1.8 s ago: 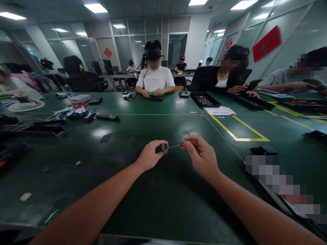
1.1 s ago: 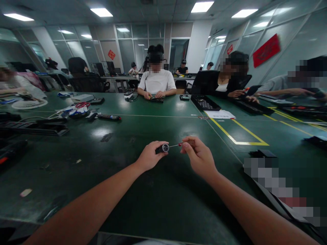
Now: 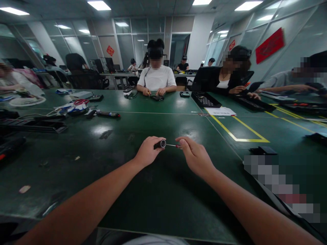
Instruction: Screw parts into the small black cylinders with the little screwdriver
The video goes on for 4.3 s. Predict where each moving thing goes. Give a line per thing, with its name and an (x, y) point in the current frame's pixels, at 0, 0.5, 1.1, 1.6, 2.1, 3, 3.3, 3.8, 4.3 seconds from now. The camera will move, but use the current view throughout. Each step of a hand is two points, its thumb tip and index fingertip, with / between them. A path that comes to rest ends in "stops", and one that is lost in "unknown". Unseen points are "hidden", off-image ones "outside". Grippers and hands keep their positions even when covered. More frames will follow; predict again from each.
small red-handled screwdriver: (177, 146) (178, 144) (177, 143) (177, 145) (178, 141) (182, 140) (182, 142) (184, 140) (185, 135)
small round metal insert: hidden hidden hidden hidden hidden hidden (168, 147) (174, 152) (174, 152)
right hand: (180, 142)/(175, 141) (182, 139)/(178, 140) (179, 142)/(176, 138) (180, 141)/(177, 144) (180, 141)/(179, 139) (189, 135)/(186, 137) (185, 139)/(184, 140) (187, 137)/(185, 138) (188, 136)/(186, 134)

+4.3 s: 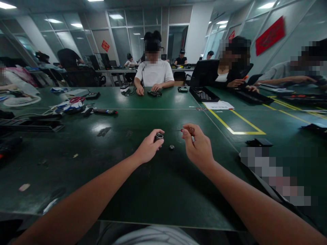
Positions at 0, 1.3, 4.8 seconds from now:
small black cylinder with silver rim: (158, 138) (105, 133) hidden
left hand: (164, 140)/(165, 134) (109, 126)/(114, 127) unknown
right hand: (184, 131)/(182, 128) (181, 133)/(179, 130) (177, 135)/(175, 134)

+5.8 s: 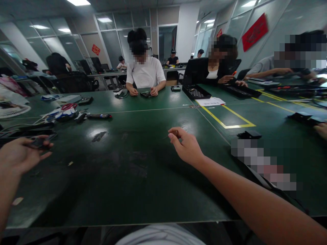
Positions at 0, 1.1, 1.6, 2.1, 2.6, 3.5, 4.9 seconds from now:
small red-handled screwdriver: (175, 135) (172, 138) (170, 135) (170, 138) (170, 140) (168, 140) (168, 141)
small black cylinder with silver rim: (38, 144) (157, 144) (156, 141) (157, 143) (158, 144) (153, 141) (153, 141)
left hand: (44, 140)/(54, 137) (160, 148)/(161, 143) (161, 145)/(162, 137) (162, 146)/(163, 139) (163, 147)/(164, 140) (158, 144)/(159, 137) (157, 144)/(159, 137)

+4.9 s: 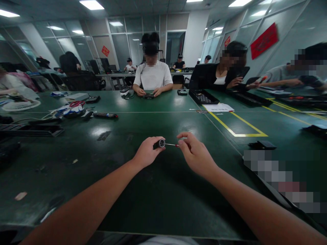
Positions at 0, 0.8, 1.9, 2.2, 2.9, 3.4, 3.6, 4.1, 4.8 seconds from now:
small red-handled screwdriver: (176, 145) (176, 143) (181, 139) (179, 141) (178, 142) (177, 143) (177, 142) (178, 139) (180, 139)
right hand: (179, 142)/(176, 138) (176, 143)/(175, 142) (186, 132)/(183, 136) (186, 133)/(180, 139) (181, 138)/(175, 134) (180, 139)/(175, 134) (179, 140)/(175, 135) (181, 135)/(179, 137) (185, 131)/(183, 135)

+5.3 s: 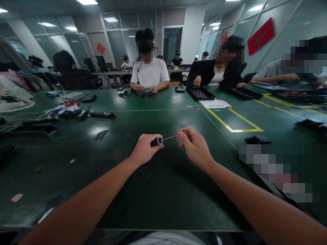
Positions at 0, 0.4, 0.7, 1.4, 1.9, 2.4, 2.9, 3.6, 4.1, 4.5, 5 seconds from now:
right hand: (179, 131)/(176, 135) (178, 137)/(173, 134) (178, 134)/(173, 134) (177, 136)/(173, 132) (176, 139)/(172, 137) (180, 130)/(178, 133) (181, 127)/(181, 132) (179, 132)/(176, 136) (179, 133)/(174, 136) (176, 136)/(172, 133) (179, 132)/(177, 134)

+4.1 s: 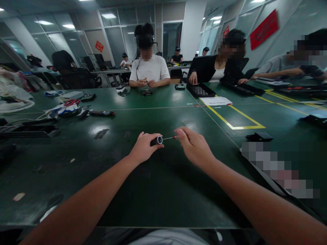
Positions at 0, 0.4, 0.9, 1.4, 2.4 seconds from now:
small red-handled screwdriver: (175, 137) (173, 138) (174, 135) (180, 132) (182, 129)
small black cylinder with silver rim: (157, 141) (156, 141) (158, 142) (158, 141) (164, 147)
small round metal insert: hidden hidden (162, 142) (166, 148) hidden
left hand: (163, 146)/(162, 137) (162, 145)/(162, 137) (164, 147)/(164, 138) (163, 146)/(162, 140) (168, 151)/(168, 146)
right hand: (179, 131)/(173, 134) (176, 134)/(171, 131) (178, 130)/(176, 132) (186, 123)/(183, 128) (188, 122)/(185, 125)

